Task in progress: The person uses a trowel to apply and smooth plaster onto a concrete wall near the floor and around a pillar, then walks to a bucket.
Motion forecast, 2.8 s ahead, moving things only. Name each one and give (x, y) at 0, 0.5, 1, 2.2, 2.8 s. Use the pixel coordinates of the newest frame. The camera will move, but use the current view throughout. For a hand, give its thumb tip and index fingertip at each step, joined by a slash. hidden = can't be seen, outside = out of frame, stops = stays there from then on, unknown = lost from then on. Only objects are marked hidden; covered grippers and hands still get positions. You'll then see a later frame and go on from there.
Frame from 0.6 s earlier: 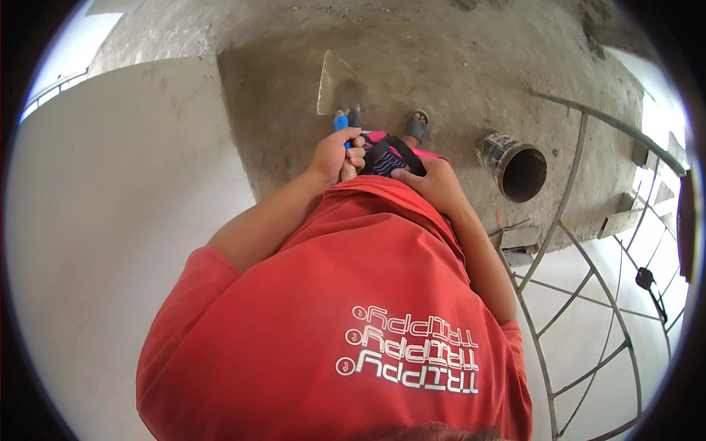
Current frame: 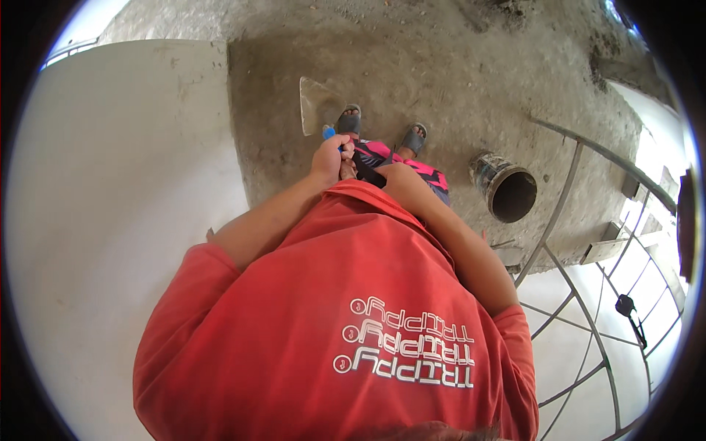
metal trowel with blue handle: (321, 114) (329, 108) (359, 112) (307, 92) (373, 38)
left hand: (348, 136)/(349, 144) (345, 177)/(326, 168) (360, 202)/(340, 178) (315, 170)/(302, 161) (379, 134)/(360, 122)
right hand: (368, 190)/(373, 179) (364, 192)/(376, 184) (365, 196)/(373, 190) (587, 301)/(593, 290) (397, 134)/(390, 128)

